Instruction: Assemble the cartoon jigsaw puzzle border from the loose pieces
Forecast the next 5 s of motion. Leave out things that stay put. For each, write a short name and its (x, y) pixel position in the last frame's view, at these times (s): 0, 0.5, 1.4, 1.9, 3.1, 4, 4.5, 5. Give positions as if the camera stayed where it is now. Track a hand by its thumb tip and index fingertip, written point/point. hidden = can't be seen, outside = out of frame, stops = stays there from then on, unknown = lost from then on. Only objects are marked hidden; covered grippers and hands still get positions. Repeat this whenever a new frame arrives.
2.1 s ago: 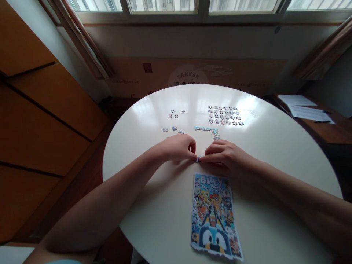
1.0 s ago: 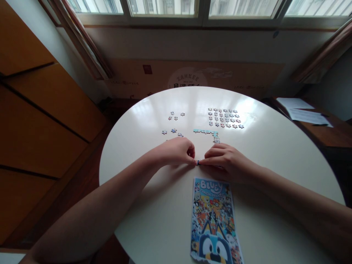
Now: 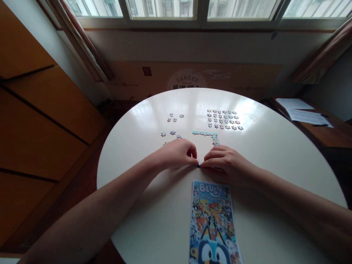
left hand: (198, 164)/(195, 162) (198, 165)/(195, 163) (197, 161)/(197, 163) (198, 162)/(198, 164) (190, 124)/(190, 140) (181, 121)/(184, 135) (176, 122)/(174, 131) (148, 112)/(148, 119)
right hand: (207, 170)/(201, 170) (207, 170)/(201, 170) (225, 155)/(222, 157) (224, 150)/(220, 152) (227, 171)/(222, 171) (231, 143)/(229, 143) (231, 141)/(239, 150) (246, 134)/(249, 153)

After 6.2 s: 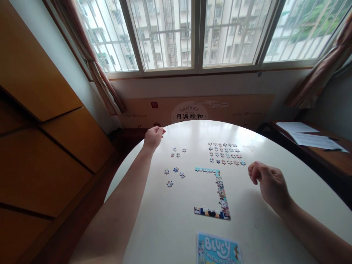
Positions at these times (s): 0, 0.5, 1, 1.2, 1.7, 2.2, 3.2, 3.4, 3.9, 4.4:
blue-purple edge puzzle piece: (176, 169) (176, 169) (176, 169) (176, 169) (176, 169) (177, 172) (185, 167) (191, 173) (200, 185) (204, 192)
left hand: (162, 129)/(165, 133) (170, 147)/(172, 146) (169, 142)/(169, 146) (166, 139)/(168, 145) (170, 141)/(170, 144) (177, 172)/(176, 169) (184, 167)/(187, 166) (192, 172)/(195, 167) (203, 184)/(204, 178) (205, 189)/(206, 184)
right hand: (255, 162)/(256, 181) (253, 163)/(256, 182) (256, 163)/(260, 182) (255, 162)/(259, 181) (252, 160)/(256, 177) (250, 161)/(250, 175) (245, 164)/(247, 181) (227, 175)/(227, 185) (209, 193)/(205, 191) (209, 198)/(205, 198)

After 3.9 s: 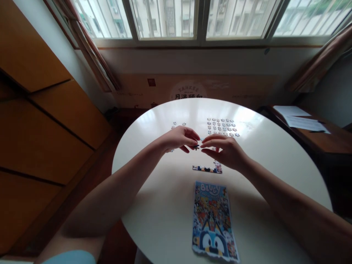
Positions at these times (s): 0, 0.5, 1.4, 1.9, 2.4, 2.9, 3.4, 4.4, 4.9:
blue-purple edge puzzle piece: (196, 147) (199, 153) (197, 153) (196, 154) (195, 154) (194, 159) (194, 162) stops
left hand: (199, 145)/(200, 142) (200, 150)/(202, 147) (182, 174)/(182, 183) (192, 180)/(196, 177) (190, 176)/(194, 180) (188, 174)/(188, 180) (187, 173)/(188, 178) (187, 174)/(188, 177) (183, 173)/(187, 178)
right hand: (204, 151)/(201, 150) (203, 156)/(200, 157) (201, 156)/(199, 158) (199, 155)/(196, 157) (198, 156)/(195, 158) (197, 162)/(195, 165) (198, 164)/(195, 168) stops

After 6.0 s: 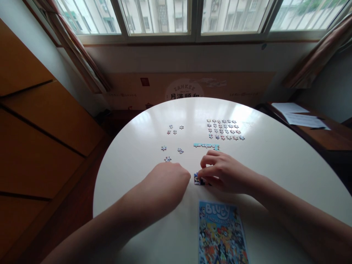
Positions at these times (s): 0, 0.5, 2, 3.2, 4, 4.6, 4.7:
blue and white edge puzzle piece: (171, 127) (171, 127) (171, 127) (169, 126) (181, 122) (205, 156) (205, 156)
left hand: (177, 186)/(179, 194) (195, 155)/(192, 158) (143, 114)/(148, 119) (170, 129)/(169, 125) (180, 124)/(176, 122) (205, 156)/(205, 152) (205, 157)/(206, 154)
right hand: (205, 177)/(200, 181) (209, 178)/(203, 182) (242, 147)/(235, 144) (238, 143)/(230, 141) (233, 148)/(223, 147) (211, 160)/(205, 156) (210, 160)/(205, 157)

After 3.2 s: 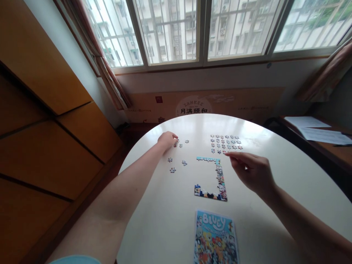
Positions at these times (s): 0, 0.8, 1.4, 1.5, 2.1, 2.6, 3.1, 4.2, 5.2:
blue and white edge puzzle piece: (178, 140) (186, 139) (204, 169) (204, 169) (204, 170) (203, 171) (200, 179) (196, 182) (197, 183)
left hand: (179, 142)/(178, 139) (186, 139)/(183, 138) (205, 169)/(206, 166) (205, 169)/(207, 167) (205, 171)/(205, 168) (204, 172)/(205, 170) (193, 175)/(194, 177) (192, 179)/(195, 183) (196, 185)/(197, 188)
right hand: (233, 159)/(226, 157) (228, 164)/(221, 162) (209, 173)/(205, 169) (209, 173)/(205, 170) (210, 175)/(206, 173) (210, 176)/(206, 175) (205, 180)/(203, 182) (201, 186)/(199, 187) (202, 188)/(199, 190)

